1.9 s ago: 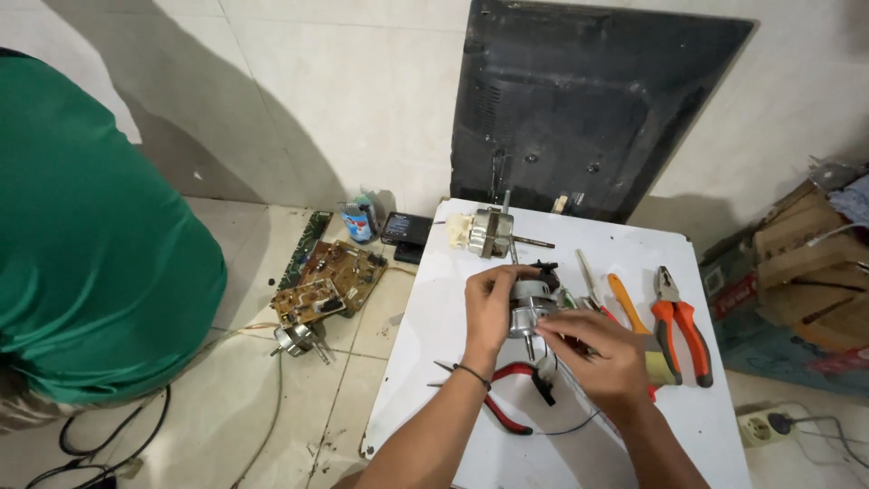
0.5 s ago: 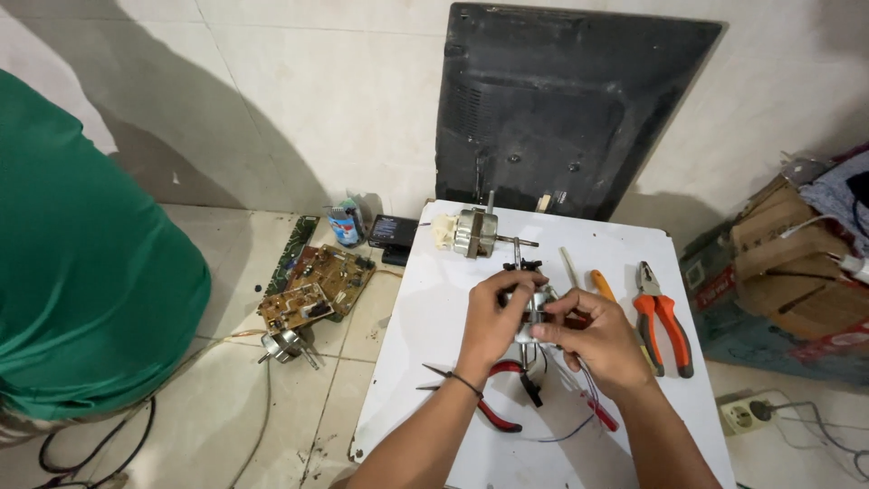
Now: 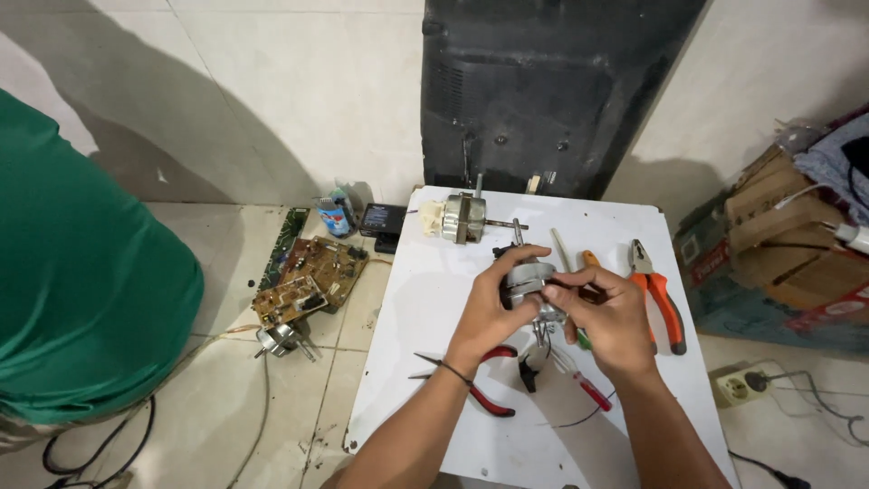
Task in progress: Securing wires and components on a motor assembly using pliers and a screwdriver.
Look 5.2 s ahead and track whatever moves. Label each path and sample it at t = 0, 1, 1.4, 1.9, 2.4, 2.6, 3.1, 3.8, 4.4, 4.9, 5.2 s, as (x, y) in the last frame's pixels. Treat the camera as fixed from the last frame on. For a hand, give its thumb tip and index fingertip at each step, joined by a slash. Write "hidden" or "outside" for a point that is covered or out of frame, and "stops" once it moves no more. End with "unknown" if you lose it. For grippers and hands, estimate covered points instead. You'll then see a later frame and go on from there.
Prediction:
silver fan motor with wires and capacitor: (531, 287) (508, 282) (512, 281) (517, 283) (508, 279) (507, 275) (512, 278) (521, 288) stops
small metal screw: hidden hidden hidden (552, 260) (529, 261) (520, 261) (526, 268) (530, 279) stops
left hand: (539, 303)/(551, 252) (500, 269)/(518, 232) (513, 277)/(521, 237) (527, 295)/(523, 241) (524, 294)/(513, 239) (525, 291)/(513, 236) (529, 296)/(518, 238) (525, 302)/(524, 247) stops
right hand: (546, 289)/(554, 279) (567, 327)/(564, 327) (568, 329)/(572, 314) (563, 268)/(556, 253) (542, 267)/(530, 254) (538, 265)/(528, 259) (538, 266)/(528, 269) (539, 278)/(529, 282) stops

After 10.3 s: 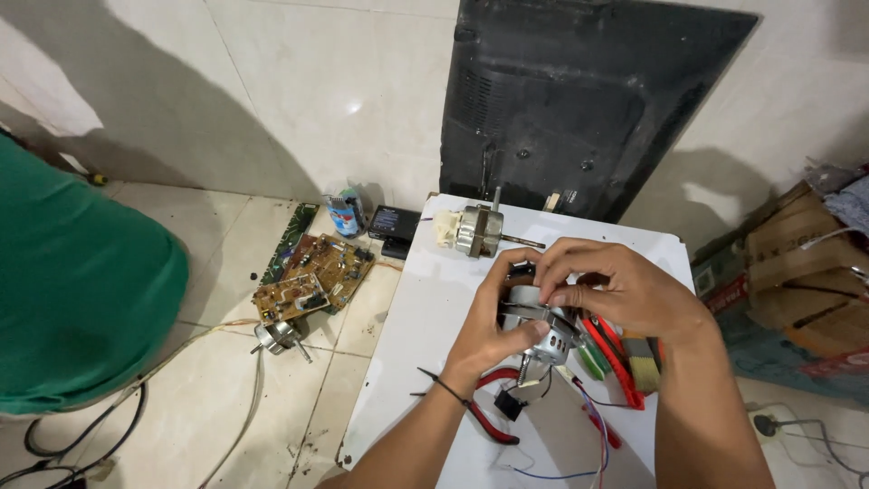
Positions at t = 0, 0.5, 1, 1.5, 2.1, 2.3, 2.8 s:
left hand: (539, 323)/(538, 256) (539, 321)/(538, 254) (532, 326)/(537, 255) (531, 324)/(534, 254) (526, 319)/(530, 251) stops
right hand: (545, 297)/(541, 304) (551, 299)/(535, 300) (560, 305)/(541, 295) (569, 309)/(524, 294) (600, 308)/(533, 290) (579, 306)/(507, 287) (606, 311)/(537, 293)

